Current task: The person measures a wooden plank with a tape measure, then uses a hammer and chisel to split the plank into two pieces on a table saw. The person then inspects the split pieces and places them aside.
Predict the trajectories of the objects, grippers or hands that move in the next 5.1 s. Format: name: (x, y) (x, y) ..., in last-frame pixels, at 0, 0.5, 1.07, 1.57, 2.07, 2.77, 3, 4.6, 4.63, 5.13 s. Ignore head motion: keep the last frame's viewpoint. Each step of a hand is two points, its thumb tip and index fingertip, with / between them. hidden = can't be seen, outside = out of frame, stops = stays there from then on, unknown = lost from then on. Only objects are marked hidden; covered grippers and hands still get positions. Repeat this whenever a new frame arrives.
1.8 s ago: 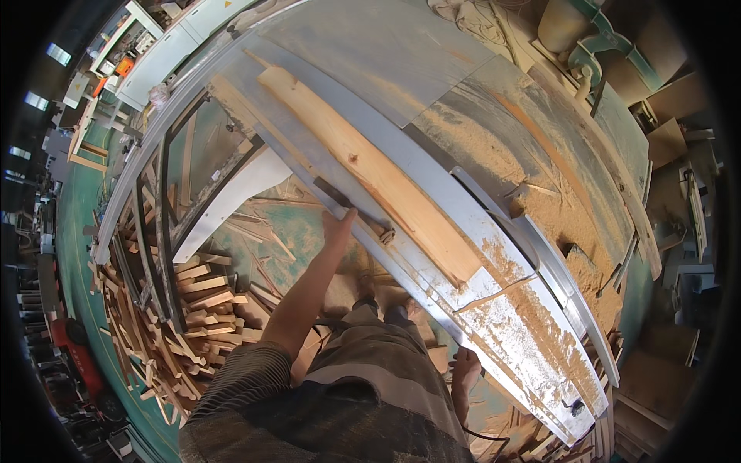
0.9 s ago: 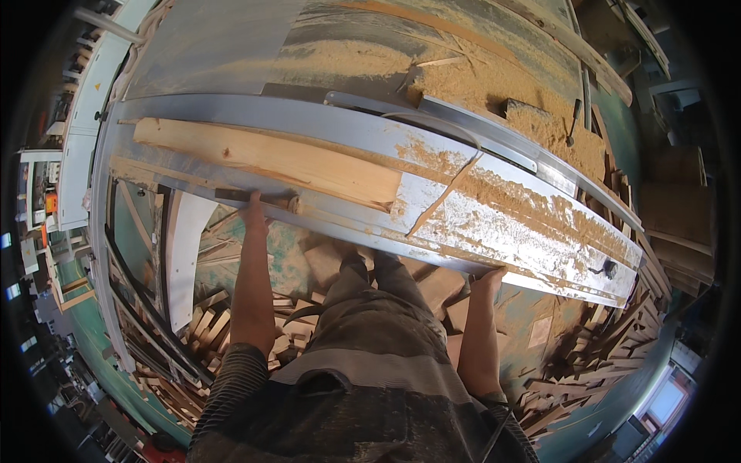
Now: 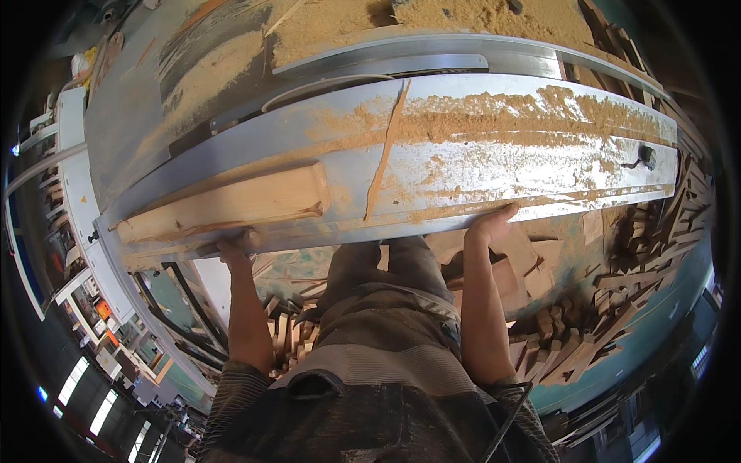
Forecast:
wooden-handled chisel: (226, 245) (224, 237) (229, 243) (232, 241) (229, 239) (235, 247) (241, 248) (265, 230) (266, 229) (269, 257)
metal sliding saw table: (347, 168) (356, 171) (346, 169) (356, 163) (359, 164) (362, 160) (365, 157) (304, 204) (301, 203) (260, 215)
left hand: (217, 236)/(228, 238) (220, 233)/(230, 237) (223, 236)/(231, 240) (225, 235)/(238, 239) (225, 235)/(235, 238) (226, 239)/(232, 241) (226, 239)/(231, 241) (257, 226)/(271, 232) (260, 225)/(273, 230) (263, 250)/(273, 250)
right hand: (518, 202)/(499, 206) (519, 202)/(503, 204) (519, 196)/(504, 198) (519, 196)/(506, 203) (520, 201)/(507, 201) (544, 195)/(524, 198) (553, 191)/(535, 199) (451, 205)/(458, 188) (422, 215)/(428, 198) (296, 255)/(284, 240)

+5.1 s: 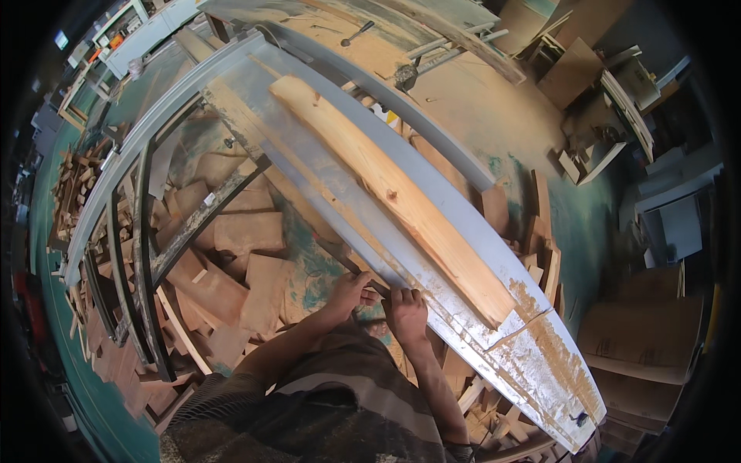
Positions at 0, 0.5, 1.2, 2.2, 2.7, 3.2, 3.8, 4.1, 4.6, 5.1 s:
long wooden plank: (396, 192) (396, 192) (375, 217) (370, 232) (363, 217) (367, 221) (359, 228) (360, 223) (350, 214) (358, 205)
wooden-handled chisel: (368, 281) (526, 331) (532, 353) stops
left hand: (372, 273)/(373, 279) (357, 236)/(360, 232) (346, 141)/(314, 133) (322, 173)/(299, 171) (343, 172)/(316, 168) (342, 174)/(319, 170) (330, 183)/(317, 176) (333, 183)/(319, 173) (332, 187)/(317, 177) (346, 185)/(317, 181)
right hand: (388, 304)/(396, 288) (503, 343)/(500, 351) (507, 328)/(510, 329) (469, 337)/(497, 331) (471, 335)/(505, 321) (470, 335)/(504, 323) (464, 348)/(498, 334) (465, 350)/(499, 337) (474, 349)/(499, 341) (470, 340)/(508, 333)

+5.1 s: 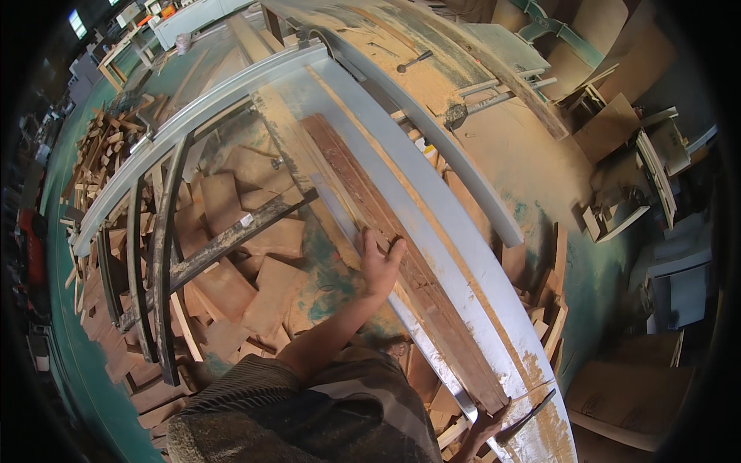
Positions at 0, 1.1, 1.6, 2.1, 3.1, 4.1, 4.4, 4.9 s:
long wooden plank: (403, 257) (415, 278) (428, 306) (425, 326) (382, 288) (407, 261) (407, 262) (424, 240)
left hand: (402, 244)/(370, 229) (393, 242)/(370, 223) (391, 214)/(349, 189) (365, 217)/(334, 197) (340, 244)/(312, 220) (397, 218)/(360, 199) (395, 219)/(360, 203) (401, 234)/(388, 227)
right hand: (477, 401)/(510, 398) (470, 408)/(505, 395) (468, 406)/(497, 394) (467, 412)/(494, 406) (458, 422)/(485, 421) (485, 396)/(507, 392) (485, 394)/(503, 387) (510, 384)/(508, 381)

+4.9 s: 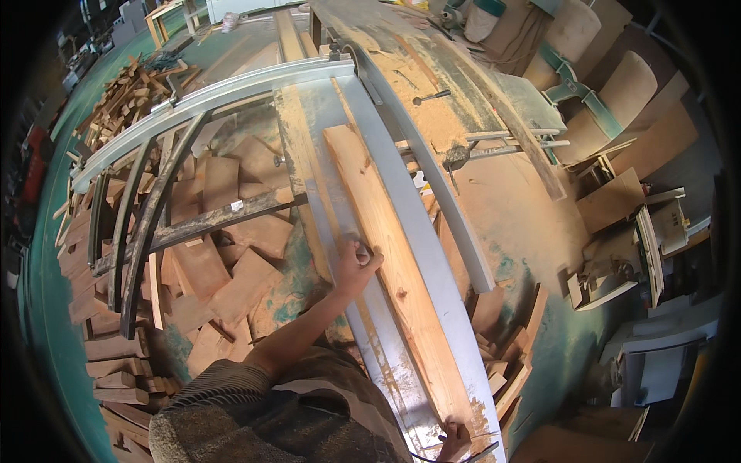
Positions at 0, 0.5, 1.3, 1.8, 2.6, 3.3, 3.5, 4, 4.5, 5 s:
long wooden plank: (396, 266) (397, 257) (400, 254) (413, 269) stops
wooden-handled chisel: (478, 455) (478, 455) (478, 455) outside stops
left hand: (375, 256)/(365, 247) (391, 269)/(382, 250) (370, 220)/(365, 210) (345, 259)/(344, 245) (358, 291)/(358, 283) (355, 274)/(354, 265) (355, 272)/(353, 259) (305, 377)/(296, 360) (239, 433)/(230, 423) outside/(398, 462)
right hand: (453, 426)/(452, 423) (460, 423)/(447, 429) (465, 417)/(461, 421) outside (445, 445)/(450, 445) outside outside outside outside outside

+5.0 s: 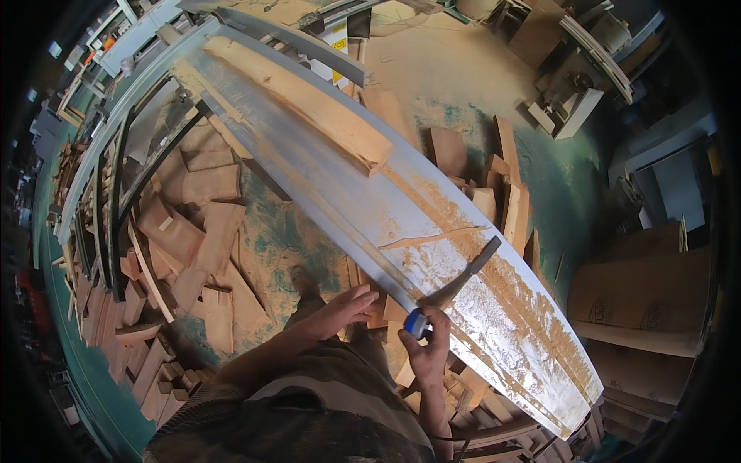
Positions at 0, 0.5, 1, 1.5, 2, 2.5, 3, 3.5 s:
blue tape measure: (417, 324) (257, 251) (230, 178) (236, 162) (236, 158) (241, 150) (279, 171) (345, 222)
left hand: (363, 291)/(371, 295) (265, 252)/(272, 242) (239, 189)/(242, 189) (248, 172)/(243, 182) (246, 171)/(242, 180) (251, 160)/(248, 167) (296, 140)/(300, 133) (304, 148)/(309, 147)
right hand: (406, 335)/(430, 313) (263, 262)/(271, 258) (290, 145)/(292, 154) (340, 96)/(346, 104) (333, 97)/(337, 101) (332, 99)/(334, 100) (286, 159)/(296, 156) (335, 202)/(352, 200)

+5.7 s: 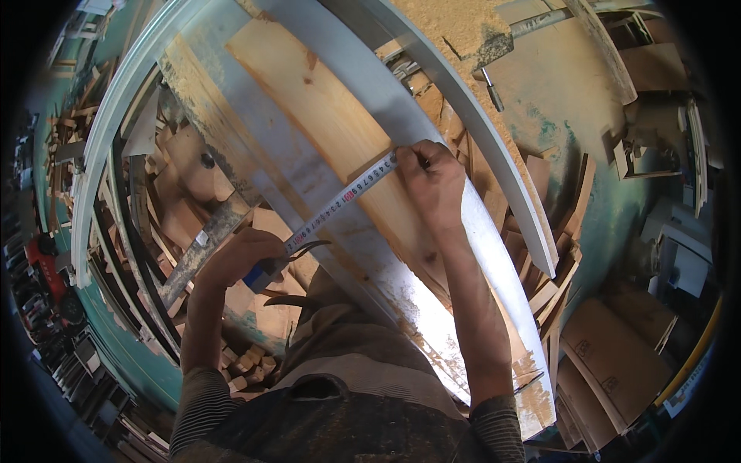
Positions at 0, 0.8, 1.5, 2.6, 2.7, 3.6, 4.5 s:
long wooden plank: (353, 145) (353, 145) (403, 208) (411, 177) (409, 179) (374, 163) (387, 86)
blue tape measure: (263, 272) (412, 293) (478, 374) hidden hidden hidden hidden
metal sliding saw table: (394, 231) (394, 231) (394, 231) (408, 241) (406, 244) (340, 304) (340, 304)
left hand: (278, 248)/(282, 262) (431, 319)/(437, 290) (400, 216)/(375, 187) (228, 206)/(227, 205) (227, 208)/(225, 207) (337, 134)/(322, 119) (328, 35)/(313, 33)
right hand: (404, 152)/(408, 154) (409, 344)/(428, 314) (496, 375)/(503, 379) (525, 357)/(503, 361) (525, 359)/(503, 363) (518, 355)/(492, 363) (528, 289)/(504, 302)

